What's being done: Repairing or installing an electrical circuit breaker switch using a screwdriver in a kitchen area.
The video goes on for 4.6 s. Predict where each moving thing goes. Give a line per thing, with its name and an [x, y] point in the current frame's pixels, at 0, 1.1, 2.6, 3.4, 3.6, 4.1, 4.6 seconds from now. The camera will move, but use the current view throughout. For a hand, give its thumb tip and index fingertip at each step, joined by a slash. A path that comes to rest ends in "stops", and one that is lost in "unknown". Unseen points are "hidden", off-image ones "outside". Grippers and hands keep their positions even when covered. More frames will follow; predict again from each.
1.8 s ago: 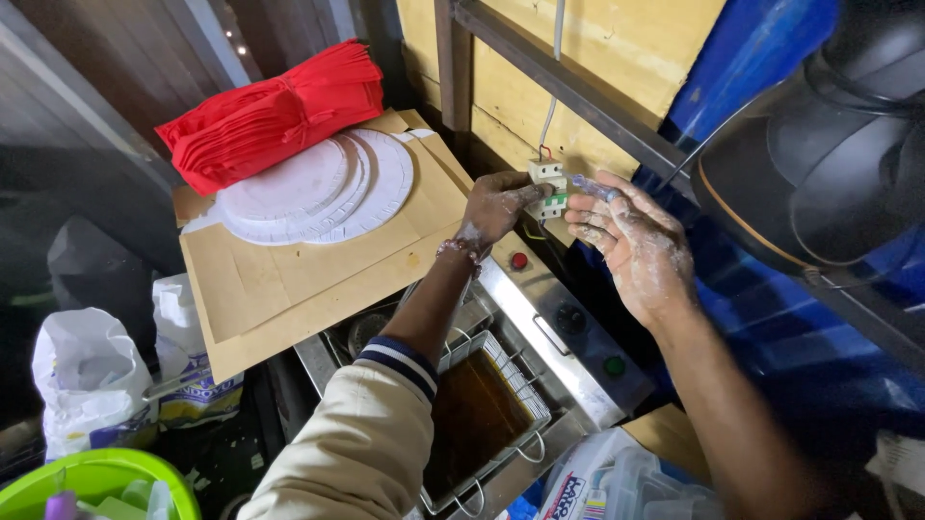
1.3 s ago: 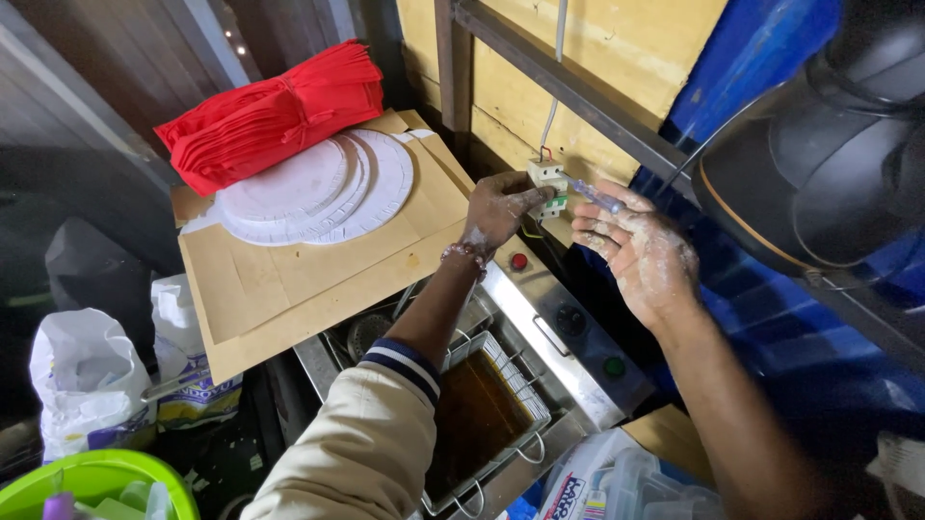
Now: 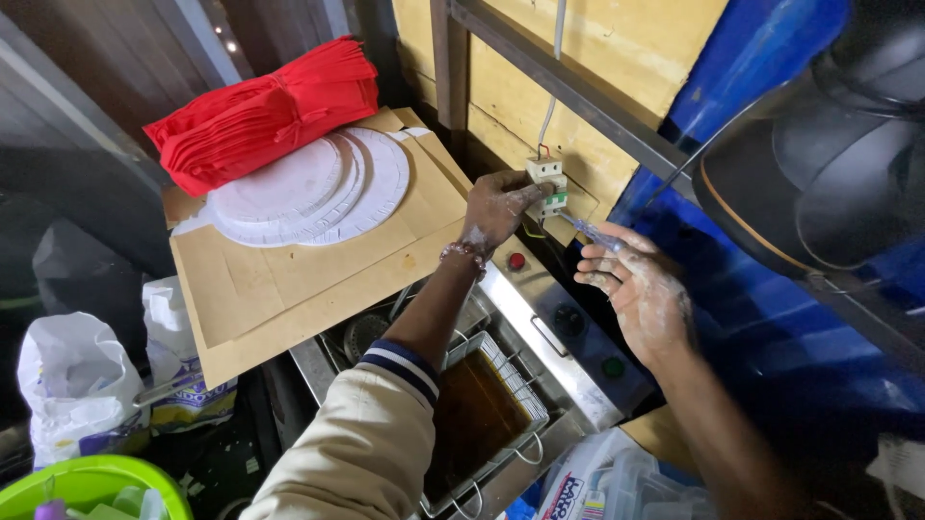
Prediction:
right hand: [622, 253]/[604, 227] [618, 253]/[603, 229] [613, 253]/[605, 230] [595, 260]/[590, 235] [587, 261]/[582, 235] [602, 248]/[587, 222] [594, 255]/[581, 230]

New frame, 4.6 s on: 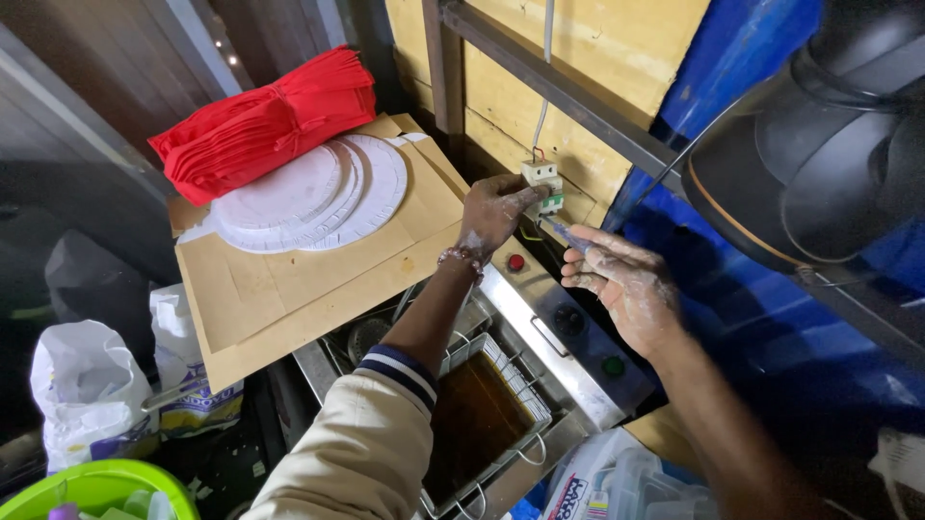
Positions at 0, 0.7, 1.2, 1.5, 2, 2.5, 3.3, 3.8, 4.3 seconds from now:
clear blue tester screwdriver: [577, 241] [579, 235] [588, 239] [587, 256] [591, 263] [582, 306] [328, 408] hidden hidden
left hand: [551, 190]/[535, 181] [553, 195]/[538, 185] [562, 190]/[527, 177] [562, 191]/[530, 180] [550, 190]/[528, 185] [469, 256]/[478, 255] outside outside outside
right hand: [590, 254]/[578, 229] [590, 256]/[592, 228] [601, 261]/[604, 234] [607, 273]/[607, 254] [618, 277]/[620, 263] [617, 305]/[614, 303] [359, 395]/[355, 400] unknown

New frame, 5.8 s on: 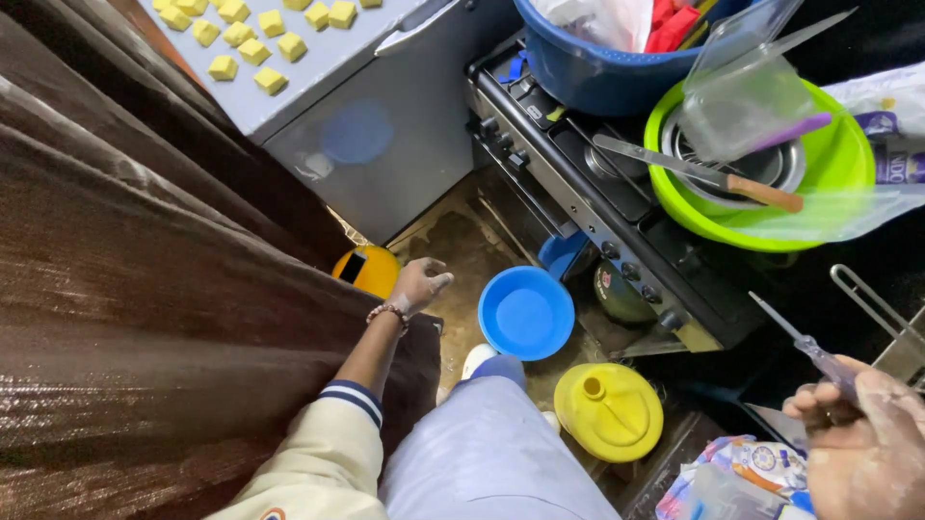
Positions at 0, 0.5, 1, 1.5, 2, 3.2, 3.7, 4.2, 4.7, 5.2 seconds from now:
clear blue tester screwdriver: [821, 358] [600, 183] [459, 6] outside outside outside outside outside outside outside
left hand: [452, 273]/[445, 269] [357, 201]/[358, 196] [326, 12]/[338, 15] outside outside outside outside outside outside outside
right hand: [865, 377]/[834, 361] [635, 183]/[619, 184] outside/[474, 5] outside outside outside outside outside outside outside

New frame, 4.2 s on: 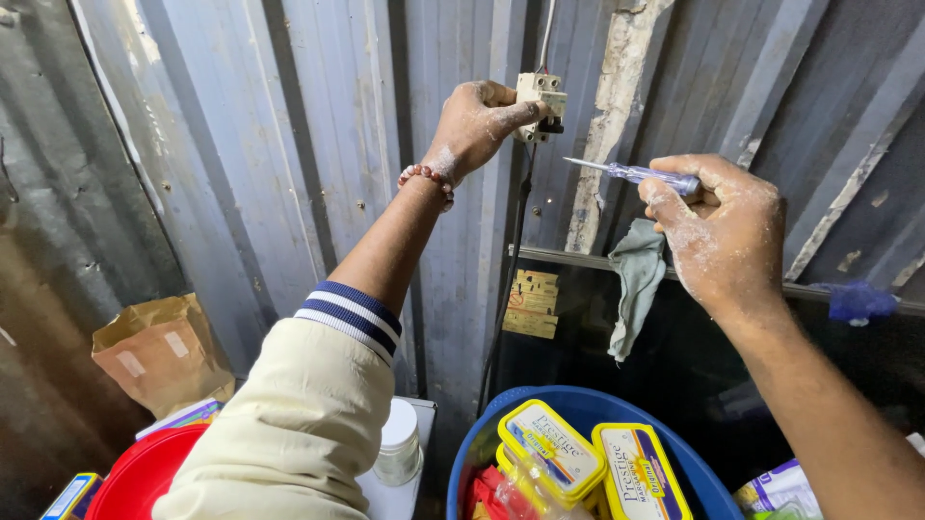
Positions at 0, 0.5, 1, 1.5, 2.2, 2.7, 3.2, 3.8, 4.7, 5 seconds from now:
clear blue tester screwdriver: [632, 173] [619, 173] [602, 169] [595, 153] [594, 146] [597, 147] [591, 153] [591, 151] stops
left hand: [541, 107]/[523, 117] [540, 111]/[528, 122] [553, 113]/[520, 126] [549, 108]/[507, 136] [554, 107]/[508, 135] [556, 107]/[518, 137] [553, 109]/[527, 136] [556, 111]/[529, 136] [556, 109]/[518, 140] [556, 107]/[518, 137]
right hand: [649, 184]/[651, 168] [633, 181]/[635, 162] [611, 178]/[618, 169] [601, 163]/[609, 152] [603, 141]/[602, 150] [605, 140]/[604, 148] [595, 161]/[603, 147] [607, 143]/[612, 168] [594, 158]/[605, 155] [600, 155]/[606, 147]

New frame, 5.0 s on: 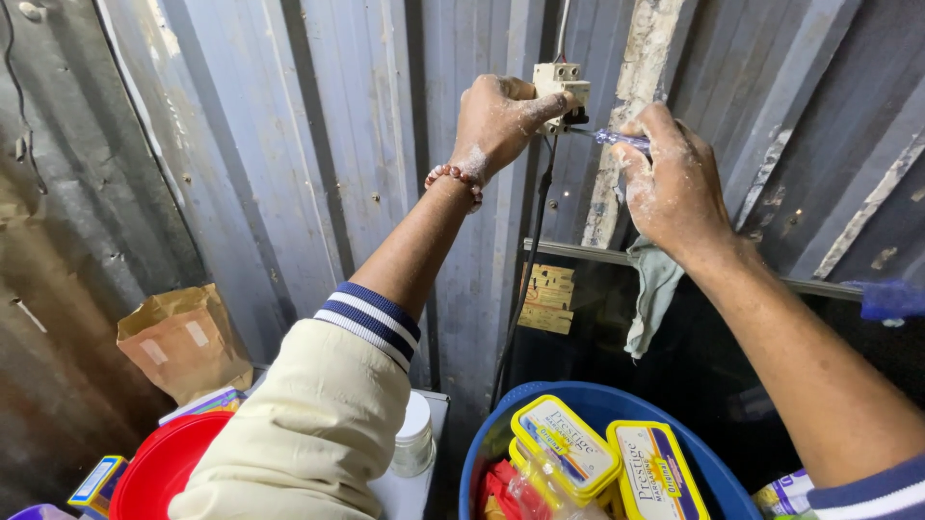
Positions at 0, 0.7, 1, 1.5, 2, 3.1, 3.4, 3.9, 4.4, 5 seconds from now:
right hand: [622, 148]/[629, 139] [621, 138]/[630, 149] [622, 137]/[627, 151] [605, 163]/[595, 151] [617, 134]/[622, 135] [614, 140]/[621, 129] [618, 139]/[614, 114] [627, 141]/[613, 118] [610, 143]/[601, 125] [596, 136]/[609, 144]

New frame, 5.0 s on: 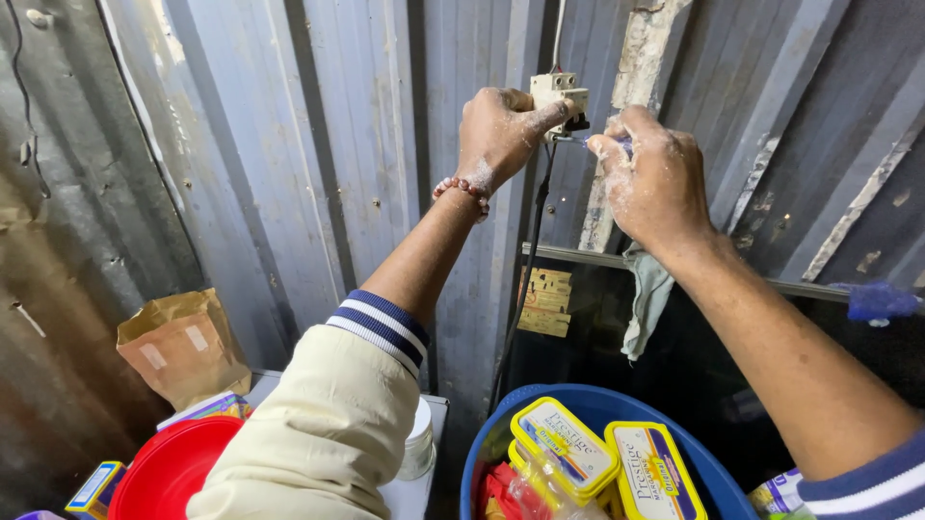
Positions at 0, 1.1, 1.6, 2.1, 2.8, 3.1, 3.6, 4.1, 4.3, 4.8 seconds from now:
right hand: [593, 142]/[606, 150] [604, 146]/[613, 135] [619, 147]/[618, 148] [610, 140]/[610, 154] [609, 155]/[610, 167] [613, 168]/[601, 129] [613, 151]/[597, 132] [597, 135]/[615, 145] [596, 146]/[595, 129] [603, 147]/[595, 126]

